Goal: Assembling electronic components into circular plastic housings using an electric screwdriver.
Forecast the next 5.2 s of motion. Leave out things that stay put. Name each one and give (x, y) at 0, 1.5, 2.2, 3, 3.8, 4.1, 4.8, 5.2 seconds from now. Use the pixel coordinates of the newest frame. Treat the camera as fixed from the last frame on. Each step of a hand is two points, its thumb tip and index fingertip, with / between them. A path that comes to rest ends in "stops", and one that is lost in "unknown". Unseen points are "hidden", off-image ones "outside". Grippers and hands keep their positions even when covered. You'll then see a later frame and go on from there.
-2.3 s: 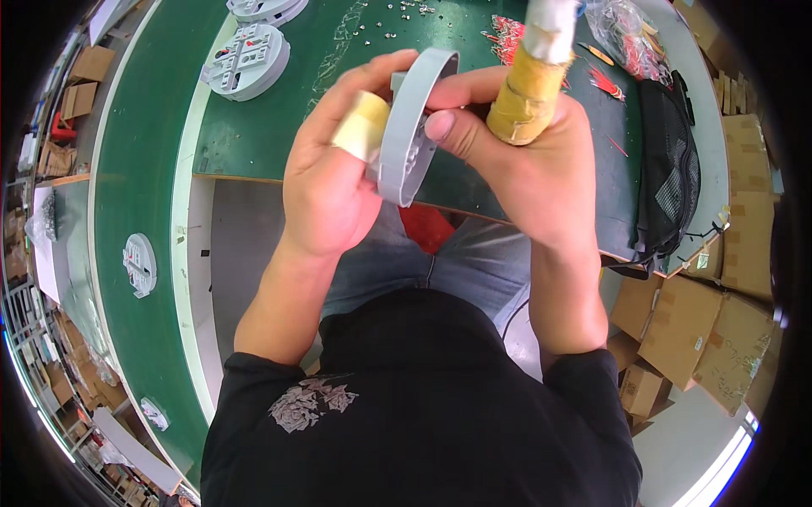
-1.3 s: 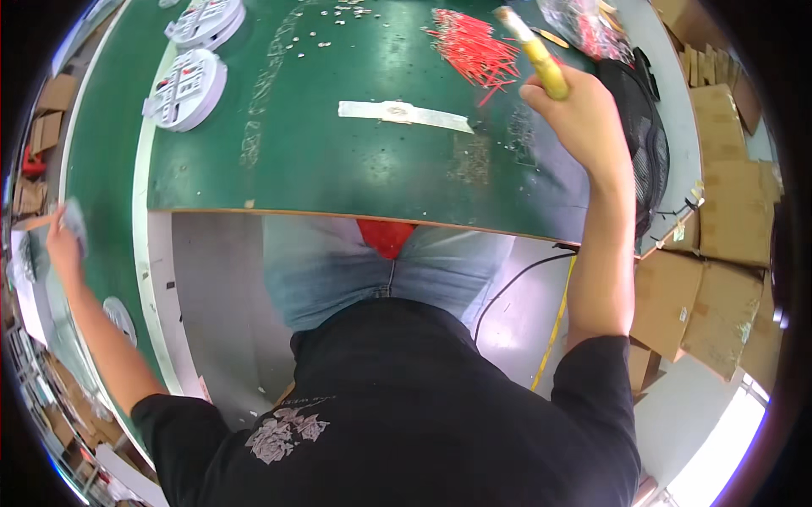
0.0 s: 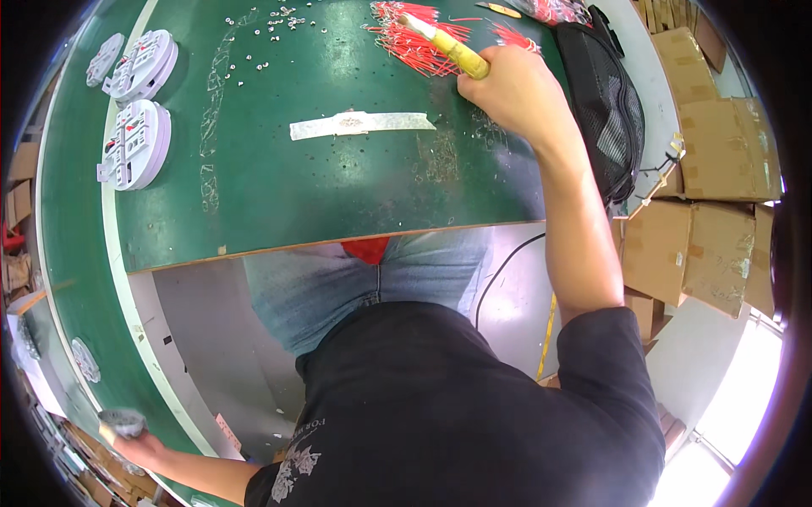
yellow tape-wrapped screwdriver: (462, 56) (461, 96) (407, 42) (398, 137) outside outside (399, 17) (417, 22)
round gray plastic housing: (123, 423) (342, 142) (378, 130) (361, 87) (312, 107) (322, 119) stops
short red wire: hidden (369, 125) (395, 104) hidden hidden hidden hidden hidden
left hand: (106, 423)/(99, 414) (338, 168)/(316, 83) (372, 147)/(378, 66) (356, 66)/(342, 27) (325, 149)/(326, 141) (298, 114)/(291, 97) (294, 113)/(282, 63) (339, 148)/(306, 62)
right hand: (466, 80)/(478, 73) (407, 137)/(402, 123) (418, 91)/(429, 51) (428, 100)/(403, 62) outside outside outside outside

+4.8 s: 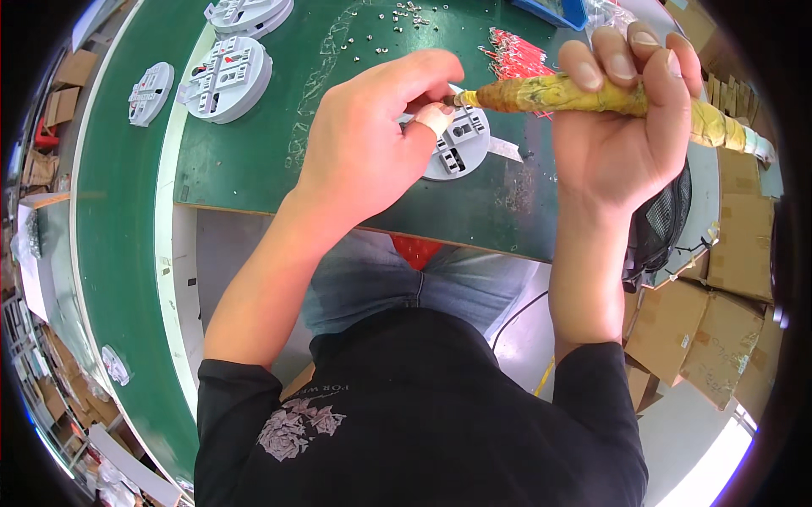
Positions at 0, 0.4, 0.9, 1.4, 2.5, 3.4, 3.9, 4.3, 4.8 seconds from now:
yellow tape-wrapped screwdriver: (609, 99) (625, 116) (592, 60) (506, 22) (642, 202) (579, 220) (575, 232) (567, 226) (570, 251)
round gray plastic housing: (444, 134) (447, 131) (449, 125) (440, 132) (437, 190) (427, 217) (438, 231) (451, 247) (442, 216)
short red wire: hidden hidden hidden hidden (488, 148) (451, 205) (453, 198) (455, 194) (457, 188)
left hand: (444, 125)/(450, 68) (465, 174)/(468, 76) (462, 164)/(465, 74) (457, 166)/(451, 81) (229, 201)/(466, 96) (426, 294)/(398, 105) (417, 326)/(382, 119) (450, 343)/(439, 146) (441, 295)/(385, 111)
right hand: (673, 68)/(683, 46) (673, 88)/(655, 39) (604, 6)/outside (429, 33)/(415, 14) (554, 181)/(536, 159) (465, 218)/(464, 191) (470, 240)/(468, 221) (474, 232)/(476, 219) (467, 222)/(478, 199)

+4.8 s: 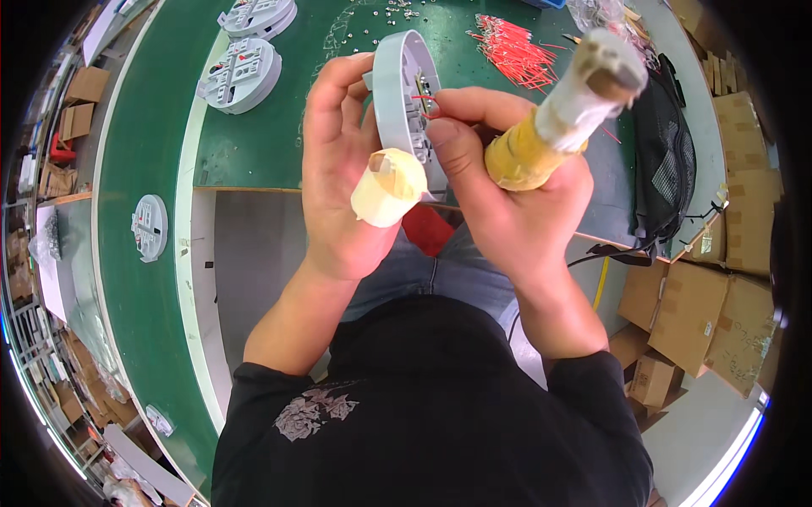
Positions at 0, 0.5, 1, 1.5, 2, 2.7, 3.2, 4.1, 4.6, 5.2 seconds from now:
yellow tape-wrapped screwdriver: (539, 142) (475, 157) (490, 169) (499, 154) (527, 97) (568, 57) (535, 43) (480, 97) (543, 96) (516, 114)
round gray plastic housing: (409, 112) (416, 117) (428, 122) (427, 193) (402, 176) (123, 235) (124, 285) stops
round gray plastic housing: (148, 228) (148, 228) (148, 228) (148, 228) (148, 228) (148, 228) (150, 247) (340, 127) (422, 118) (432, 123)
short red wire: hidden hidden hidden hidden hidden hidden hidden hidden (467, 105) (472, 123)
left hand: (412, 167)/(362, 51) (427, 167)/(387, 62) (427, 187)/(407, 68) (391, 176)/(422, 119) (369, 166)/(375, 110) (129, 250)/(117, 239) (148, 295)/(131, 285) (319, 130)/(301, 80) (417, 120)/(417, 61) (437, 129)/(443, 71)
right hand: (438, 126)/(443, 106) (428, 137)/(435, 104) (442, 143)/(455, 124) (439, 202)/(451, 158) (458, 127)/(454, 121) (556, 74)/(564, 66) (536, 61)/(537, 48) (492, 121)/(499, 110) (492, 122)/(491, 112) (502, 136)/(498, 113)

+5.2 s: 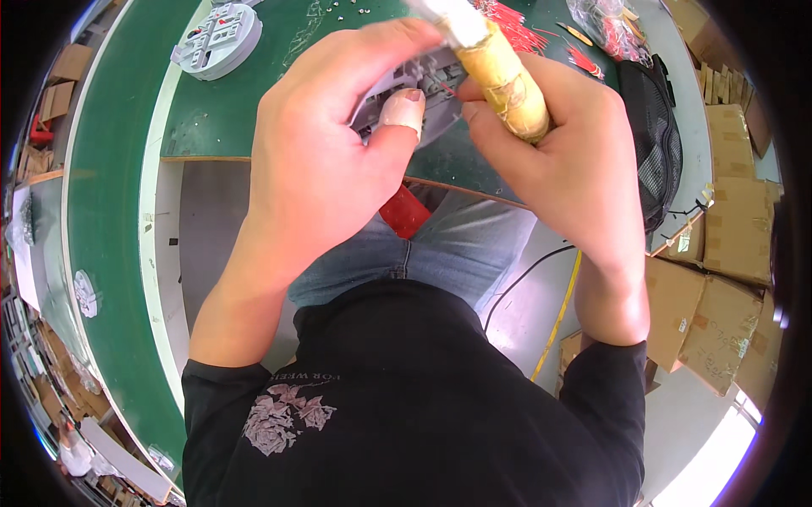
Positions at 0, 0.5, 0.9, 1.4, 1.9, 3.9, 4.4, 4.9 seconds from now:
yellow tape-wrapped screwdriver: (502, 84) (496, 21) (524, 57) (422, 111) outside outside outside outside
round gray plastic housing: (406, 99) (453, 101) (413, 90) (392, 55) (370, 23) (395, 56) (386, 55) (385, 23)
short red wire: (450, 91) (480, 81) (459, 76) hidden hidden hidden hidden hidden
left hand: (410, 95)/(422, 32) (458, 102)/(461, 46) (437, 78)/(425, 29) (393, 36)/(391, 7) (378, 60)/(389, 38) (406, 97)/(411, 24) (406, 93)/(400, 22) (391, 56)/(380, 1)
right hand: (484, 107)/(481, 82) (517, 70)/(534, 42) (493, 80)/(483, 52) (462, 94)/(436, 54) outside outside outside unknown

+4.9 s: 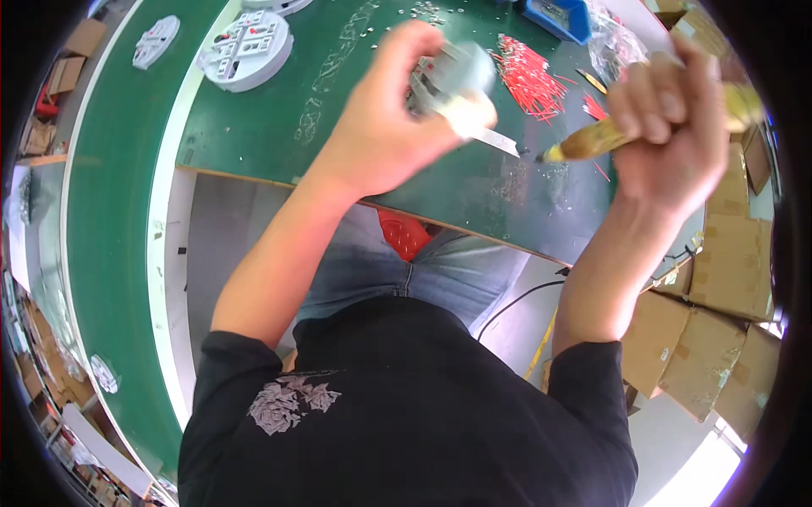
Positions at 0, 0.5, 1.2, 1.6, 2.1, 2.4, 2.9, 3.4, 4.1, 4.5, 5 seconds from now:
yellow tape-wrapped screwdriver: (653, 124) (569, 116) (569, 139) (551, 147) (560, 130) (543, 165) (550, 151) (526, 145) (490, 190) (569, 135) (573, 84)
round gray plastic housing: (450, 84) (444, 129) (441, 124) (439, 120) (433, 127) (448, 127) (439, 145) (414, 163) (403, 139) (120, 199) (114, 259)
left hand: (455, 128)/(444, 52) (443, 134)/(451, 58) (451, 143)/(435, 49) (444, 142)/(427, 48) (440, 132)/(439, 62) (463, 141)/(457, 64) (453, 128)/(466, 79) (405, 151)/(432, 89) (363, 138)/(395, 105) (74, 204)/(74, 178) (84, 182)/(71, 171)
right hand: (698, 62)/(659, 36) (516, 88)/(501, 89) (490, 134)/(484, 116) (488, 140)/(482, 124) (478, 124)/(486, 111) (483, 142)/(496, 116) (482, 141)/(488, 122) (473, 156)/(478, 136) (488, 201)/(497, 186) (556, 153)/(562, 146) (562, 105)/(568, 98)

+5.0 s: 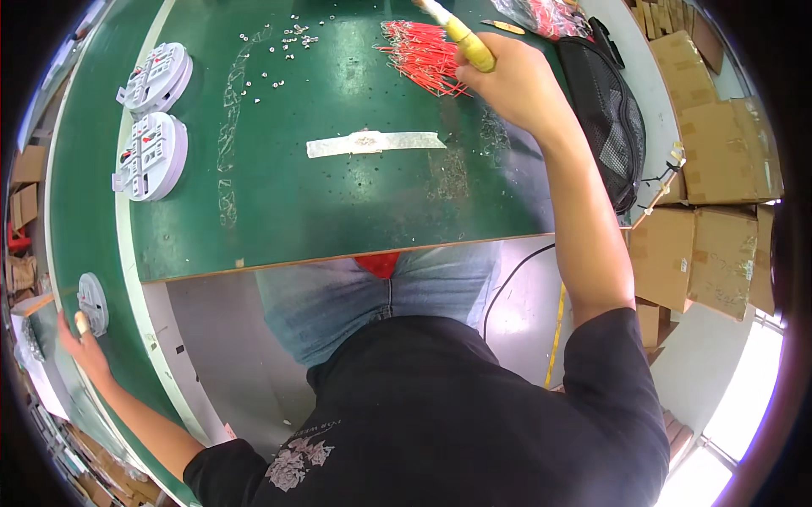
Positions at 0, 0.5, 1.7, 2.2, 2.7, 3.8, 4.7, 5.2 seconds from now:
yellow tape-wrapped screwdriver: (468, 43) (439, 44) (453, 116) (414, 132) (428, 214) (398, 152) (390, 211) (574, 103)
round gray plastic housing: (112, 399) (132, 440) stops
round gray plastic housing: (93, 304) (86, 316) (343, 149) (363, 165) (359, 178) (340, 193) (327, 194) (294, 137)
short red wire: hidden hidden (375, 154) hidden hidden (354, 178) hidden hidden
left hand: (78, 315)/(64, 308) (91, 304)/(76, 294) (310, 189)/(302, 109) (348, 206)/(346, 136) (337, 205)/(300, 140) (326, 209)/(294, 145) (292, 200)/(270, 153) (283, 175)/(269, 137)
right hand: (465, 72)/(470, 61) (447, 61)/(446, 46) (396, 164)/(393, 141) (398, 163)/(404, 129) (410, 213)/(389, 184) (383, 174)/(379, 145) (387, 200)/(378, 183) (527, 47)/(510, 16)

